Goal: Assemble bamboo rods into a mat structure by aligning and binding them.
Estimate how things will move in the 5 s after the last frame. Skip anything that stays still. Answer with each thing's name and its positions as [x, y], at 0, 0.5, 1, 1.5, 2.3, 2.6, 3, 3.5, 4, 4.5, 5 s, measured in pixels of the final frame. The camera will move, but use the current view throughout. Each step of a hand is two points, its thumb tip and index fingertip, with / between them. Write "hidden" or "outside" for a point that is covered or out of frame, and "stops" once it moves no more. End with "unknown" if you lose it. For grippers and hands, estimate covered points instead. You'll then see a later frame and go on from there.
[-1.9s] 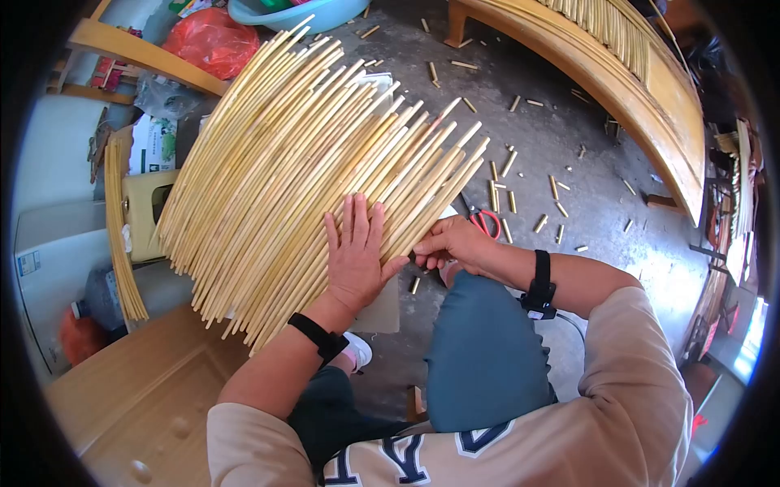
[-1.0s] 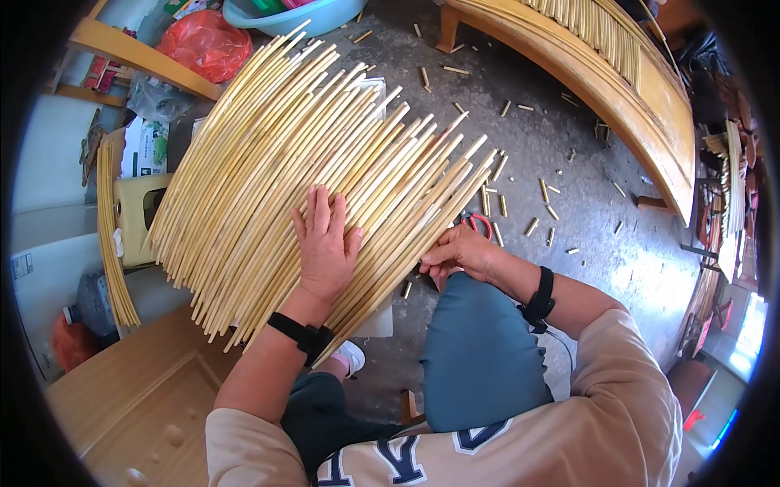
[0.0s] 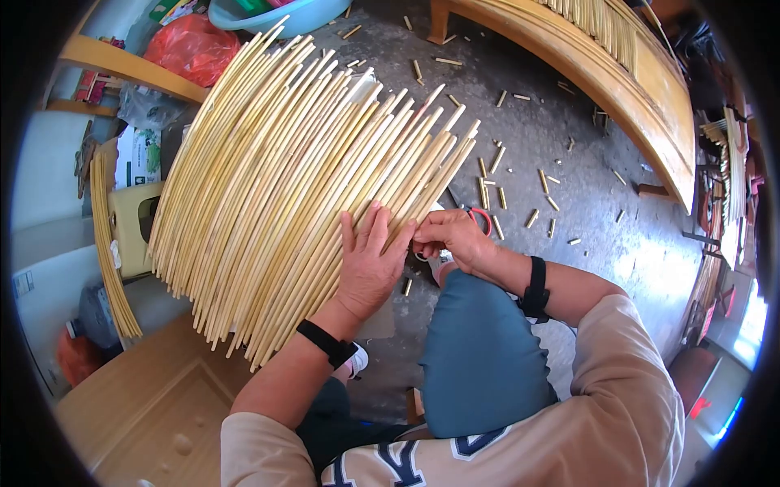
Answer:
left hand: [401, 249]/[411, 219] [356, 213]/[350, 194] [343, 206]/[337, 191] [343, 204]/[335, 189] [386, 228]/[367, 186] [407, 241]/[385, 187] [406, 240]/[377, 187] [383, 229]/[361, 182] [375, 224]/[365, 184] [380, 221]/[364, 181] [366, 207]/[360, 182]

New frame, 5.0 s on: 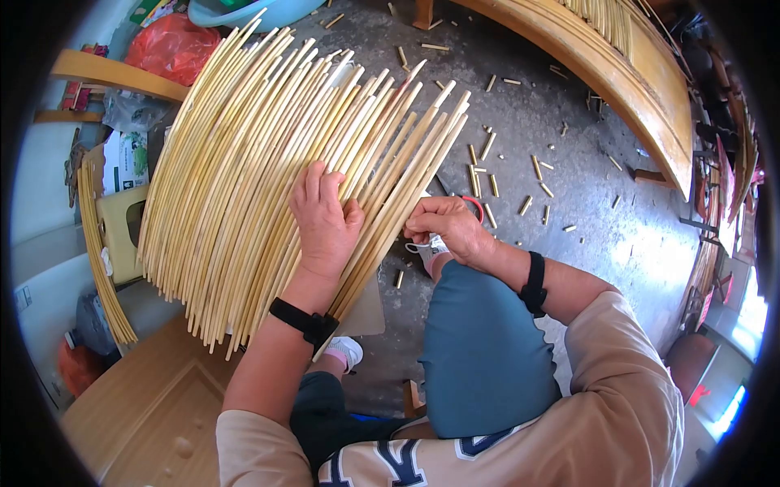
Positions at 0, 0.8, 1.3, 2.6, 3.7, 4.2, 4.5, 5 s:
mat of bamboo rods: [284, 178] [286, 177] [286, 178] [302, 172] [299, 173] [292, 181] [298, 173] [284, 171]
left hand: [349, 201]/[341, 175] [351, 203]/[340, 172] [369, 215]/[358, 179] [368, 214]/[351, 172] [337, 218]/[318, 160] [44, 163]/[82, 96] [346, 187]/[356, 175] [321, 191]/[307, 165]
right hand: [410, 219]/[406, 225] [410, 222]/[408, 229] [411, 223]/[406, 228] [407, 212]/[401, 216] [408, 215]/[403, 221] [419, 225]/[401, 217] [416, 216]/[402, 216] [392, 211]/[389, 218]

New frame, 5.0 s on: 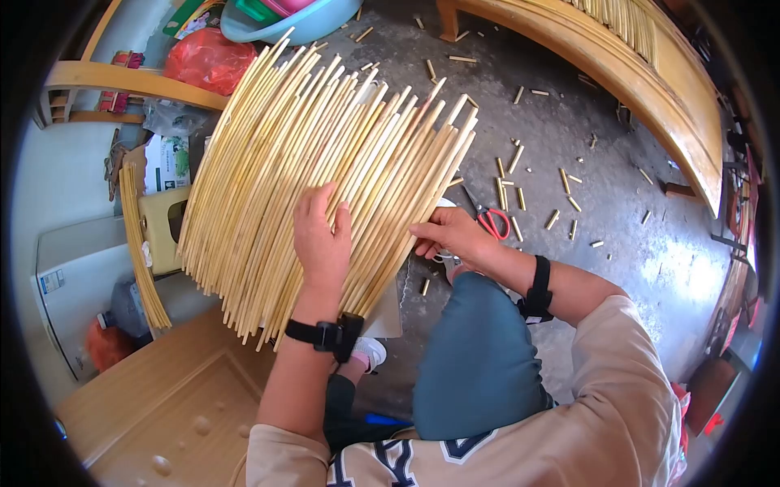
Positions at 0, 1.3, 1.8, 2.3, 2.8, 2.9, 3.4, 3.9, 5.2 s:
mat of bamboo rods: [312, 185] [312, 194] [312, 196] [307, 196] [302, 195] [301, 195] [300, 196] [295, 205] [291, 207]
left hand: [346, 203]/[333, 179] [372, 214]/[344, 178] unknown
right hand: [411, 224]/[410, 230] [411, 211]/[407, 208] [414, 207]/[413, 194] [410, 192]/[410, 179] [424, 223]/[433, 232] [416, 216]/[421, 217] [400, 203]/[395, 198] [384, 201]/[376, 193] [370, 202]/[358, 186]

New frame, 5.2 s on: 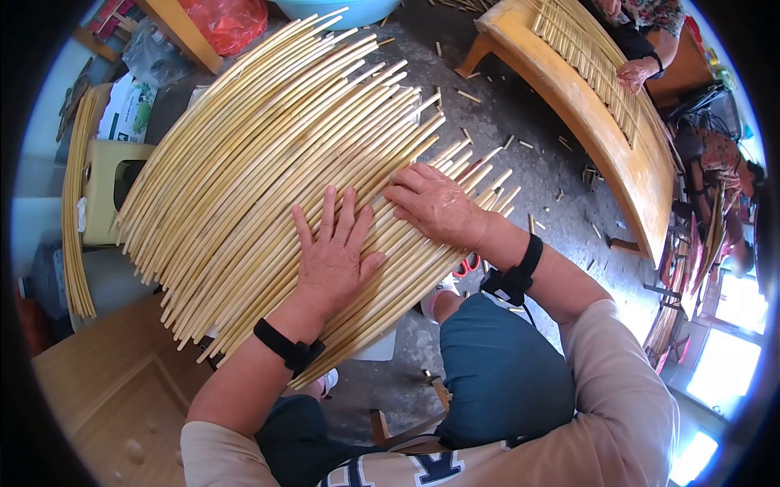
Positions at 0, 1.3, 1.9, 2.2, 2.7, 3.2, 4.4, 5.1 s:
left hand: [377, 252]/[364, 202] [363, 237]/[350, 189] [377, 235]/[372, 198] [361, 225]/[374, 196] stops
right hand: [400, 213]/[391, 193] [400, 220]/[388, 192] [403, 207]/[394, 196] [403, 201]/[394, 191] [401, 199]/[393, 191] [413, 221]/[400, 197] [448, 258]/[436, 242] [393, 191]/[376, 184]

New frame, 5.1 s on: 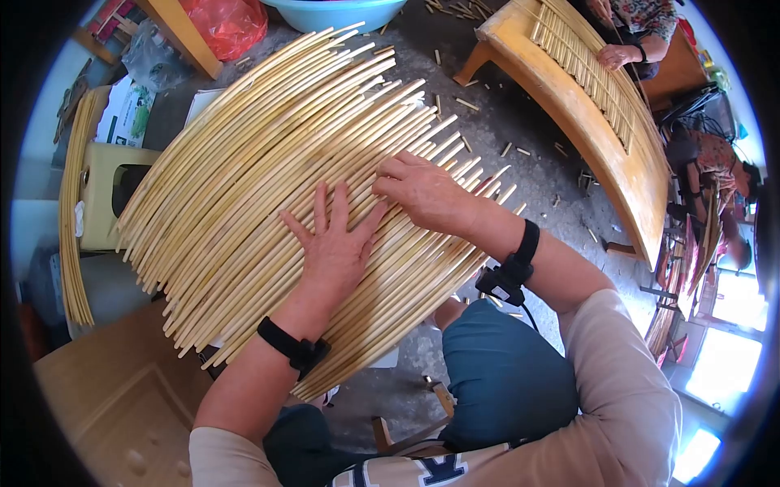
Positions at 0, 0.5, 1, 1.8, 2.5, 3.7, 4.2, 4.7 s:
mat of bamboo rods: [307, 207] [306, 207] [306, 208] [301, 207] [278, 222] [283, 248] [277, 251] [292, 239]
left hand: [365, 233]/[378, 200] [370, 239]/[361, 202] [371, 241]/[357, 200] [373, 243]/[354, 191] [267, 256]/[273, 238] [271, 280]/[268, 258] [286, 302]/[283, 281] [275, 273]/[277, 260]
right hand: [396, 199]/[380, 192] [397, 199]/[383, 191] [395, 195]/[380, 187] [389, 173]/[365, 159] [368, 178]/[365, 166] [365, 304]/[316, 251] [320, 259]/[309, 249] [317, 274]/[304, 250]

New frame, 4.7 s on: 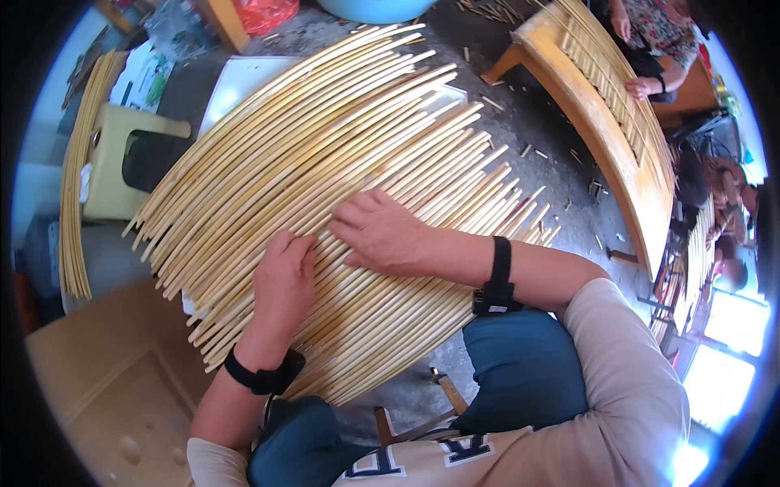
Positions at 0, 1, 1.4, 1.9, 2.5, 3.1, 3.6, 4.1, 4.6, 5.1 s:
mat of bamboo rods: [335, 213] [353, 205] [346, 207] [342, 207] [339, 206] [326, 210] [335, 206] [329, 210] [300, 216] [304, 216]
left hand: [313, 247]/[317, 234] [317, 237]/[324, 219] [320, 236]/[325, 221] [317, 235]/[323, 220] [317, 237]/[325, 220] [300, 203]/[307, 179] [302, 202]/[310, 179] [305, 203]/[310, 182] [294, 196]/[307, 182] [296, 197]/[308, 182]
right hand: [357, 252]/[347, 225] [422, 181]/[418, 176] [418, 200]/[415, 186] [418, 176]/[407, 168] [388, 195]/[370, 171] [374, 223]/[356, 186] [362, 238]/[346, 194] [397, 211]/[377, 172] [352, 197]/[325, 184] [343, 200]/[330, 190]

